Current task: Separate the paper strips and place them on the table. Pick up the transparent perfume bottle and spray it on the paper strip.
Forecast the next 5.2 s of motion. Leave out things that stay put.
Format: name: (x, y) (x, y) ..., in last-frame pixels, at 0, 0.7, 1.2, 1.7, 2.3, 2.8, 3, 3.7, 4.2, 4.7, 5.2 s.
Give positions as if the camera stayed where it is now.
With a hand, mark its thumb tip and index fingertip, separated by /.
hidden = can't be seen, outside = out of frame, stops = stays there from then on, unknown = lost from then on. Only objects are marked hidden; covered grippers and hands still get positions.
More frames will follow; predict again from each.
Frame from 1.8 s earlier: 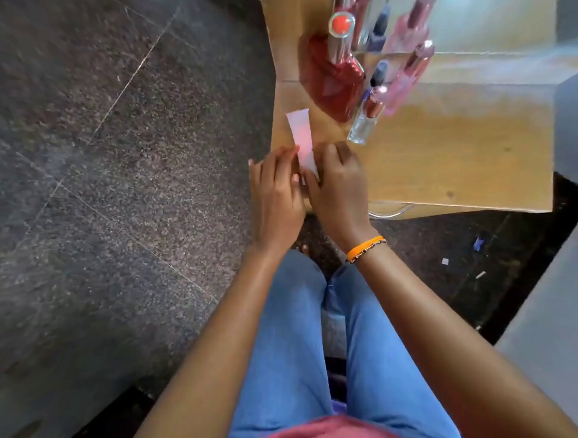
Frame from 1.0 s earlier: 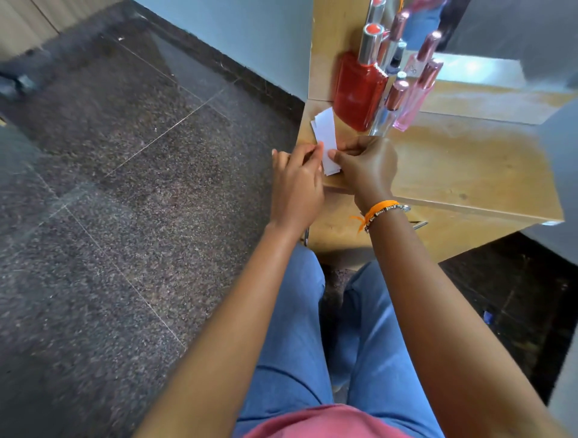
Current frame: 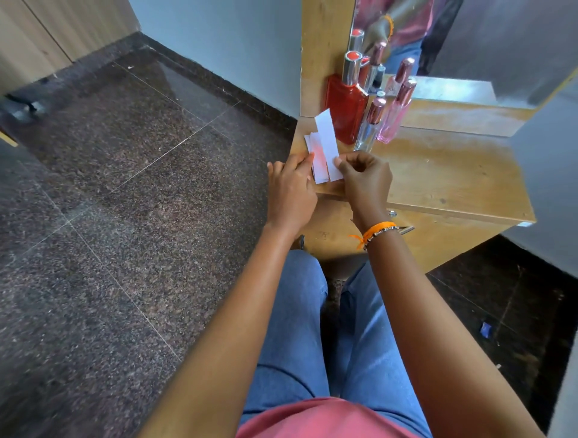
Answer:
white paper strip: (329, 144) (326, 143) (346, 156) (385, 166) (416, 169) (426, 164) (430, 161) (455, 148) (455, 148) (455, 148) (486, 141)
transparent perfume bottle: (368, 134) (368, 134) (368, 134) (368, 134) (368, 134) (371, 142) (374, 156) (388, 155) (411, 157) (449, 163) (455, 162)
rose-gold cap of the transparent bottle: (377, 110) (377, 110) (377, 110) (377, 110) (377, 110) (381, 115) (383, 125) (447, 153) hidden hidden hidden
left hand: (305, 174)/(309, 151) (311, 160)/(314, 145) (345, 156)/(349, 159) (365, 166)/(367, 162) (374, 166)/(387, 162) (348, 139)/(355, 126) (384, 142)/(385, 127) (401, 144)/(399, 133) (423, 141)/(428, 129) (396, 166)/(406, 143) (397, 157)/(409, 153)
right hand: (337, 159)/(335, 160) (334, 156)/(333, 156) (337, 170)/(347, 164) (378, 177)/(374, 176) (403, 167)/(412, 161) (367, 149)/(380, 127) (373, 164)/(386, 138) (445, 156)/(445, 149) (403, 168)/(424, 128) (439, 169)/(480, 115) (452, 171)/(476, 113)

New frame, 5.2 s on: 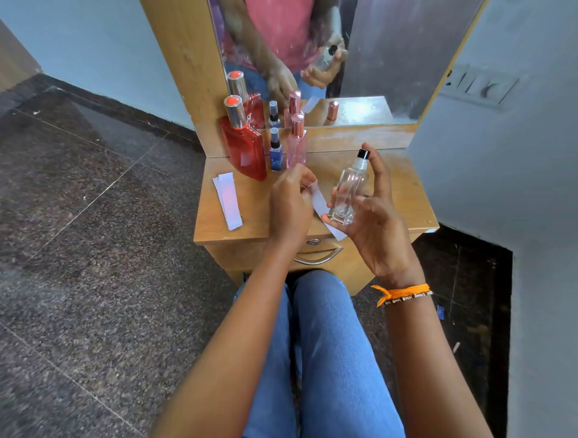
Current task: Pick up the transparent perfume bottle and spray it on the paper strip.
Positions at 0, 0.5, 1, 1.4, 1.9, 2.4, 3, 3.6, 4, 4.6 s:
white paper strip: (324, 211) (297, 232) (311, 228) (312, 226) (315, 222) (315, 221) (318, 214) (322, 201) stops
transparent perfume bottle: (349, 193) (349, 204) (333, 203) (335, 206) (337, 205) (351, 199) (357, 200) (359, 195) (346, 205) (308, 193)
left hand: (305, 188)/(315, 183) (306, 188)/(303, 187) (303, 200)/(312, 180) (304, 200)/(308, 175) (306, 198)/(303, 171) (305, 200)/(305, 175) (315, 202)/(317, 186) (311, 189)/(319, 174) (342, 213)/(340, 196) (298, 199)/(304, 176)
right hand: (349, 201)/(356, 145) (340, 194)/(348, 156) (326, 221)/(320, 178) (328, 223)/(321, 181) (333, 216)/(324, 175) (347, 213)/(343, 173) (350, 213)/(349, 174) (342, 191)/(359, 163) (363, 181)/(345, 164) (347, 179)/(345, 162)

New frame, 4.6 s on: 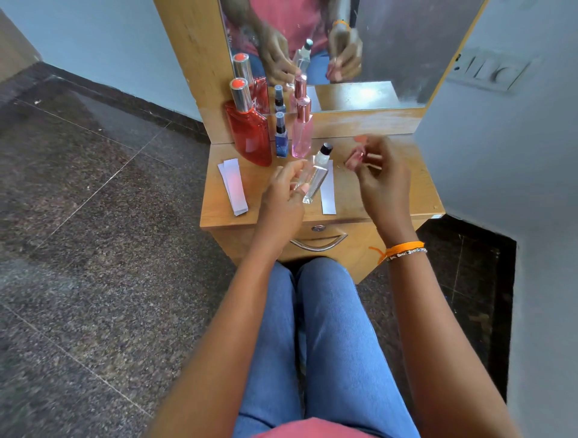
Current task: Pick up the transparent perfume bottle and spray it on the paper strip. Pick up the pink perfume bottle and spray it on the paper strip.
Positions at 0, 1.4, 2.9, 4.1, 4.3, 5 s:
white paper strip: hidden hidden (223, 179) (350, 188) (353, 188) (350, 174)
transparent perfume bottle: (313, 178) (329, 150) stops
rose-gold cap of the transparent bottle: (355, 159) (333, 122) stops
pink perfume bottle: (302, 138) (302, 138) (302, 138) (302, 138) (302, 138) (295, 154)
left hand: (304, 185)/(310, 161) (293, 175)/(292, 156) (234, 202)/(226, 184) (328, 192)/(330, 194) (323, 192)/(326, 194) (287, 176)/(292, 177)
right hand: (353, 163)/(351, 146) (334, 158)/(337, 133) (239, 180)/(242, 179) (348, 180)/(361, 177) (350, 185)/(362, 182) (313, 115)/(299, 89)

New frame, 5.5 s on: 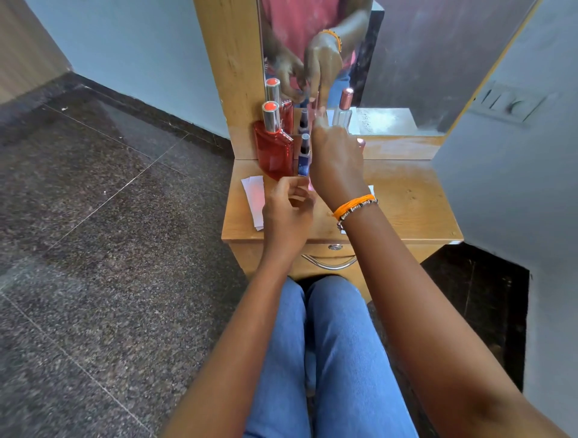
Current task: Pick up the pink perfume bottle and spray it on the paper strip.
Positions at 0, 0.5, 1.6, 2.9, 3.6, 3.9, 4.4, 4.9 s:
white paper strip: (371, 190) (371, 190) (371, 190) (387, 193) (388, 229) (382, 230) (381, 231) (377, 232)
pink perfume bottle: (312, 183) (310, 194) (404, 211) (408, 214) (395, 224) (388, 228) (402, 229) (396, 220)
rose-gold cap of the pink bottle: hidden (327, 156) hidden hidden hidden (434, 210) stops
left hand: (311, 194)/(310, 181) (312, 200)/(313, 188) (370, 209)/(377, 198) (383, 223)/(371, 189) (360, 211)/(365, 192) (350, 205)/(358, 184) (350, 206)/(355, 186) (349, 206)/(353, 187)
right hand: (330, 149)/(317, 127) (327, 164)/(325, 156) (417, 190)/(410, 184) (420, 191)/(413, 190) (408, 195)/(401, 171) (396, 204)/(390, 175) (405, 206)/(391, 180) (421, 196)/(400, 178)

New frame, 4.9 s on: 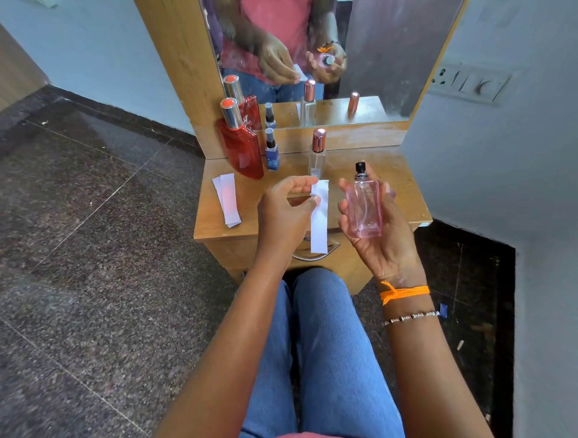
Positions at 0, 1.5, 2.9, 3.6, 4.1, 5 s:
white paper strip: (320, 217) (333, 214) (342, 203) stops
pink perfume bottle: (364, 207) (363, 197) (375, 193) (341, 204) (341, 205) (348, 163)
rose-gold cap of the pink bottle: (392, 193) hidden hidden (387, 196) (352, 170) (358, 137)
left hand: (314, 196)/(317, 177) (332, 204)/(327, 177) (336, 202)/(338, 184) (344, 214)/(343, 197) (339, 212)/(340, 196) (324, 205)/(319, 182)
right hand: (381, 180)/(360, 164) (363, 208)/(352, 163) (368, 203)/(365, 160) (387, 202)/(376, 185) (349, 175)/(346, 149) (351, 167)/(347, 148)

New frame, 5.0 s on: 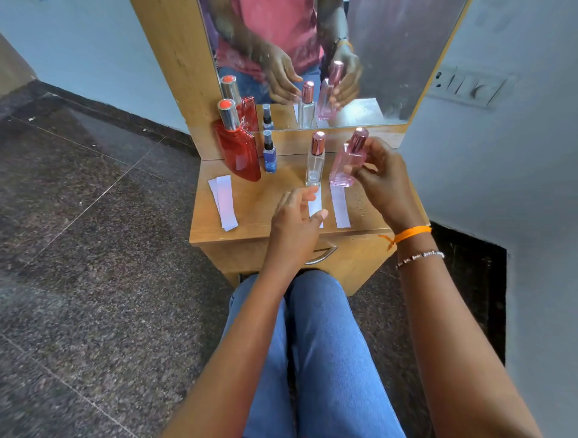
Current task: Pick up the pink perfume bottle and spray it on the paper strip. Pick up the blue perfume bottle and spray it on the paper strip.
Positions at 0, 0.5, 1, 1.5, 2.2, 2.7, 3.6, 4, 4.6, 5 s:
white paper strip: hidden hidden (226, 202) (223, 197) (237, 198) (263, 212) (249, 202) stops
pink perfume bottle: (347, 166) (335, 166) stops
rose-gold cap of the pink bottle: (358, 140) (342, 144) stops
small blue perfume bottle: (270, 159) (270, 159) (270, 159) (270, 159) (270, 159) (270, 159) (280, 192) (294, 199) (291, 210) (284, 235)
small clear cap of the blue bottle: (268, 137) (268, 137) (268, 137) (268, 137) (268, 137) (268, 137) (290, 169) (298, 174) (294, 177) (329, 139)
left hand: (323, 209)/(318, 185) (312, 211)/(318, 193) (216, 226)/(218, 203) (217, 223)/(220, 197) (218, 217)/(216, 197) (242, 206)/(247, 188) (282, 200)/(284, 178) (292, 204)/(298, 187) (291, 185)/(304, 195) (287, 200)/(304, 226)
right hand: (350, 171)/(346, 151) (351, 170)/(360, 138) (245, 203)/(243, 197) (228, 198)/(230, 195) (252, 199)/(250, 196) (274, 193)/(279, 177) (276, 181)/(286, 175) (291, 174)/(292, 170) (286, 182)/(284, 180) (328, 139)/(320, 143)

